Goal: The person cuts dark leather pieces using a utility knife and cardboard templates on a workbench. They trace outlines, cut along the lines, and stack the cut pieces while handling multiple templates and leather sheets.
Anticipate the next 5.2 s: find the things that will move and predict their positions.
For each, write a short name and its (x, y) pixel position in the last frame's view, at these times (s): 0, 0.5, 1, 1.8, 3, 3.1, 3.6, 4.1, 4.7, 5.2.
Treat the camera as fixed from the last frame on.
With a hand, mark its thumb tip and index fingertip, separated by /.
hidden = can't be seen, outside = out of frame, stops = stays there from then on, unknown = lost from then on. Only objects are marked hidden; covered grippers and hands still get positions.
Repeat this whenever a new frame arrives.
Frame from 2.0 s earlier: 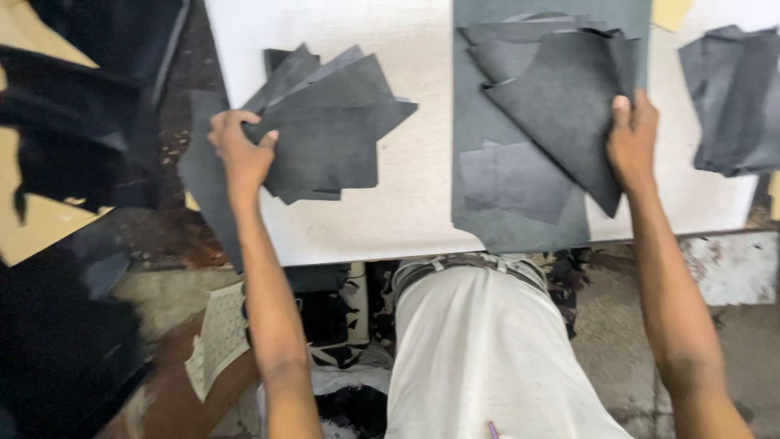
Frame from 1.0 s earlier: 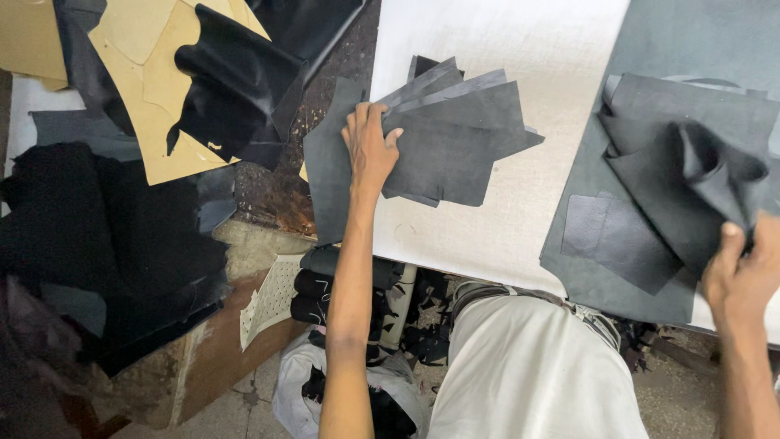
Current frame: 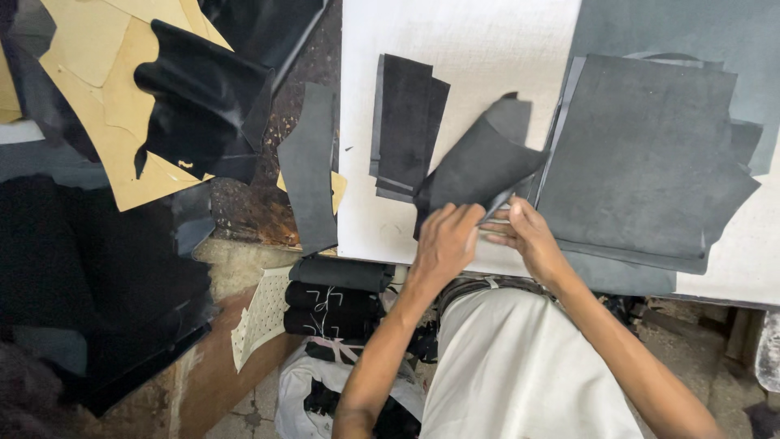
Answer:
stack of large grey leather panels: (640, 159) (640, 159) (640, 159) (640, 159) (640, 159) (640, 159) (640, 159) (640, 159) (640, 159) (588, 140)
grey leather panels with curved cutout: (478, 165) (491, 191) (444, 187) (460, 175) (656, 206) (750, 228) (639, 197) (634, 195) (634, 195) hidden
rectangular grey leather panels: (512, 116) (527, 149) (438, 112) (472, 111) (462, 173) (464, 174) (461, 172) (416, 148) (604, 195) (566, 163)
shiny purple-grey leather piece: hidden hidden hidden hidden hidden hidden hidden (454, 202) (440, 188) (440, 188)
left hand: (471, 224)/(475, 219) (472, 247)/(461, 231) (429, 213)/(418, 184) (425, 236)/(423, 231) (447, 231)/(434, 217) (450, 228)/(424, 212) (447, 199)/(428, 194) (441, 167)/(432, 143) (594, 264)/(606, 221) (568, 169)/(557, 175)
right hand: (517, 204)/(500, 199) (500, 225)/(501, 213) (483, 194)/(482, 181) (469, 213)/(475, 180) (685, 211)/(728, 177) outside (613, 237)/(612, 217) (702, 269)/(699, 251) outside outside

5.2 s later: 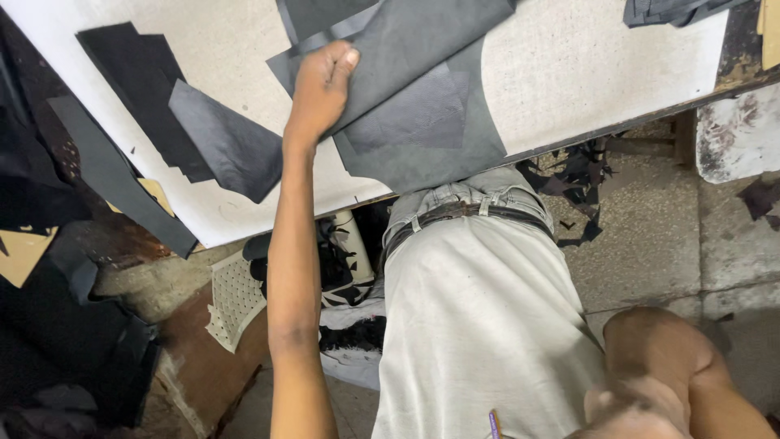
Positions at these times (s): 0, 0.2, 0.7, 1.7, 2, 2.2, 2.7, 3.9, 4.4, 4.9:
stack of large grey leather panels: (335, 12) (334, 0) outside outside stops
rectangular grey leather panels: (366, 43) (358, 40) (394, 64) (403, 68) (404, 58) stops
shiny purple-grey leather piece: (229, 144) (229, 144) (229, 144) (229, 144) (229, 144) (243, 135) (288, 173) (418, 51) (389, 58) (389, 58)
stack of black leather strips: (140, 85) (140, 85) (140, 85) (140, 85) (140, 85) (140, 85) (140, 85) (156, 74) (143, 201) (154, 230)
long curved grey-green leather piece: (116, 177) (116, 177) (116, 177) (116, 177) (116, 177) (116, 177) (116, 177) (116, 177) (116, 134) (116, 152)
left hand: (358, 53)/(357, 64) (354, 54)/(359, 46) (385, 113)/(395, 106) (410, 144)/(417, 124) (287, 168)/(276, 156) (266, 182)/(243, 185) (305, 192)/(304, 170) (214, 110)/(199, 109) (171, 204)/(149, 218) (147, 227)/(150, 221)
right hand: outside outside (522, 115)/(501, 111) (511, 109)/(500, 129) (529, 118)/(546, 100) (472, 97)/(473, 86) (311, 138)/(320, 122) (461, 121)/(483, 89) (408, 122)/(418, 89) (431, 156)/(438, 132)

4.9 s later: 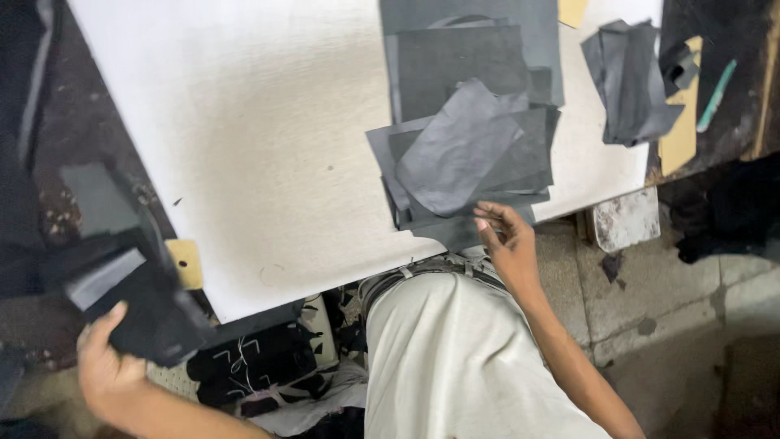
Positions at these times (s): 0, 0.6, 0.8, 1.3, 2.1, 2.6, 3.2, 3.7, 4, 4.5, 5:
shiny purple-grey leather piece: (457, 149) (439, 151) (448, 155) hidden hidden hidden hidden hidden hidden hidden hidden
stack of black leather strips: (140, 305) (145, 286) (190, 249) (482, 196) stops
long curved grey-green leather piece: (110, 207) (120, 227) (239, 200) (461, 151) (485, 150) stops
bunch of small dark leather pieces: hidden hidden hidden hidden hidden (549, 117) (532, 145) (539, 171) (540, 166) (563, 139) (561, 112)
pile of shiny dark leather rectangles: (630, 83) (630, 83) (630, 83) (605, 75) (593, 80) (592, 109) (593, 112) (591, 101) (590, 105) (597, 101) (597, 100)
left hand: (121, 303)/(120, 296) (159, 303)/(143, 281) (261, 275)/(229, 268) (458, 215)/(429, 169) (562, 180)/(561, 162) (558, 147)/(537, 124) (544, 153)/(537, 137) (539, 176)/(539, 174) (543, 170)/(540, 168) (564, 143)/(557, 146) (560, 119)/(542, 96)
right hand: (478, 223)/(479, 204) (474, 135)/(492, 137) (477, 153)/(487, 158) (589, 99)/(633, 70) (593, 94)/(602, 86) (620, 109)/(621, 102) (699, 126)/(701, 130) (572, 149)/(582, 133) (566, 157)/(571, 144) (625, 101)/(634, 93) (614, 93)/(635, 83)

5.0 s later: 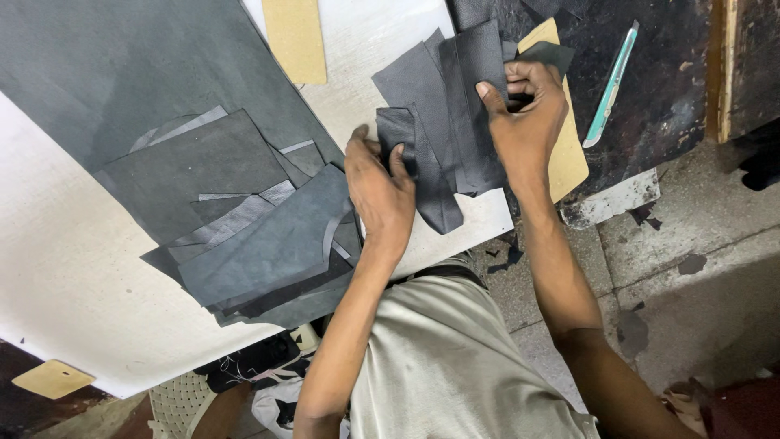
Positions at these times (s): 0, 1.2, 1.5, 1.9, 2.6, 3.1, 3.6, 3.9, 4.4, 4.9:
bunch of small dark leather pieces: (397, 140) (387, 286) (394, 294) (387, 278) (390, 276) (385, 285) (387, 256) (403, 287) (419, 300) (409, 296)
pile of shiny dark leather rectangles: (441, 116) (411, 105) (413, 107) (426, 111) stops
shiny black leather strip: hidden hidden hidden hidden hidden (487, 92) (542, 74) (636, 110) (519, 162) (474, 164)
left hand: (398, 149)/(364, 128) (387, 302)/(390, 293) (397, 291)/(400, 281) (391, 281)/(391, 270) (383, 281)/(390, 273) (378, 295)/(379, 287) (378, 295)/(363, 275) (396, 291)/(383, 264) (407, 298)/(410, 294) (400, 294)/(405, 291)
right hand: (479, 88)/(504, 68) (433, 74)/(442, 66) (438, 73)/(444, 67) (433, 76)/(436, 50) (423, 95)/(426, 93) (461, 185)/(458, 175) (540, 72)/(547, 87) (657, 92)/(633, 124) (531, 170)/(519, 169) (483, 163)/(474, 173)

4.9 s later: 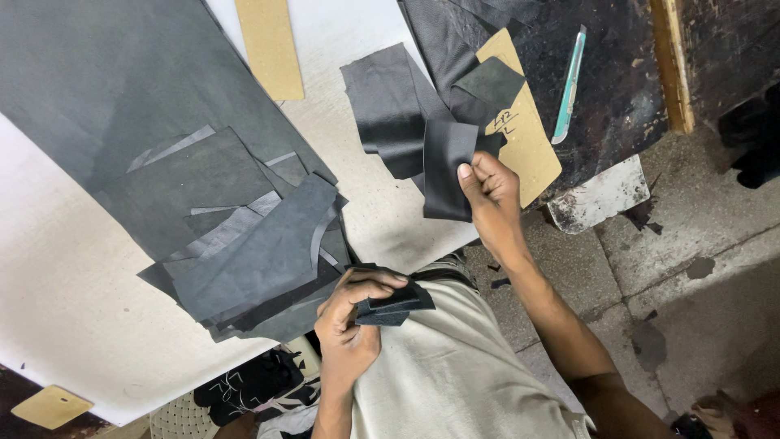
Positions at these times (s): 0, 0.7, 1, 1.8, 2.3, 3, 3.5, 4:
bunch of small dark leather pieces: (392, 296) (381, 286) (386, 282) (403, 293) (386, 264) (365, 264) (365, 255) (356, 261)
shiny black leather strip: (448, 168) (399, 125) stops
small grey-green leather square: (491, 83) (491, 81) (487, 81) (434, 229) (541, 138) (367, 253) hidden hidden
dark leather offcut: (441, 49) (441, 49) (441, 49) (441, 49) (441, 49) (441, 49) (441, 49) (426, 32)
left hand: (385, 296)/(387, 291) (378, 291)/(378, 287) (387, 292)/(387, 289) (401, 303)/(395, 301) (376, 279)/(372, 267) (357, 271)/(347, 260) (357, 272)/(346, 267) (356, 280)/(338, 263)
right hand: (459, 168)/(452, 178) (492, 96)/(517, 68) (507, 79)/(518, 76) (472, 225)/(469, 215) (529, 151)/(537, 152) (392, 271)/(388, 267) outside outside

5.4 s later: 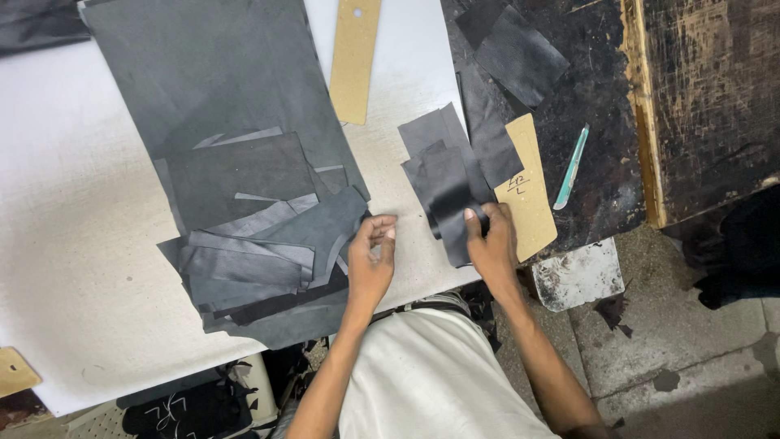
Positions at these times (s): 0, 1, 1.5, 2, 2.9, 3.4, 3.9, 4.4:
long curved grey-green leather piece: (314, 232) (314, 232) (314, 232) (314, 232) (314, 232) (314, 232) (314, 232) (258, 262)
pile of shiny dark leather rectangles: (448, 183) (448, 178) (463, 196) (460, 197) (237, 278) stops
long grey-green leather sheet: (213, 71) (213, 71) (213, 71) (213, 71) (213, 71) (213, 71) (181, 62) (181, 56)
dark rectangular leather piece: (522, 55) (522, 55) (522, 55) hidden hidden (281, 259) hidden hidden
left hand: (393, 233)/(393, 220) (438, 164)/(424, 136) (436, 182)/(437, 166) (431, 181)/(440, 165) (237, 302)/(210, 303) (285, 299)/(280, 299) (309, 299)/(301, 302) (310, 291)/(304, 278)
right hand: (465, 210)/(472, 211) (460, 166)/(458, 153) (480, 120)/(493, 105) unknown

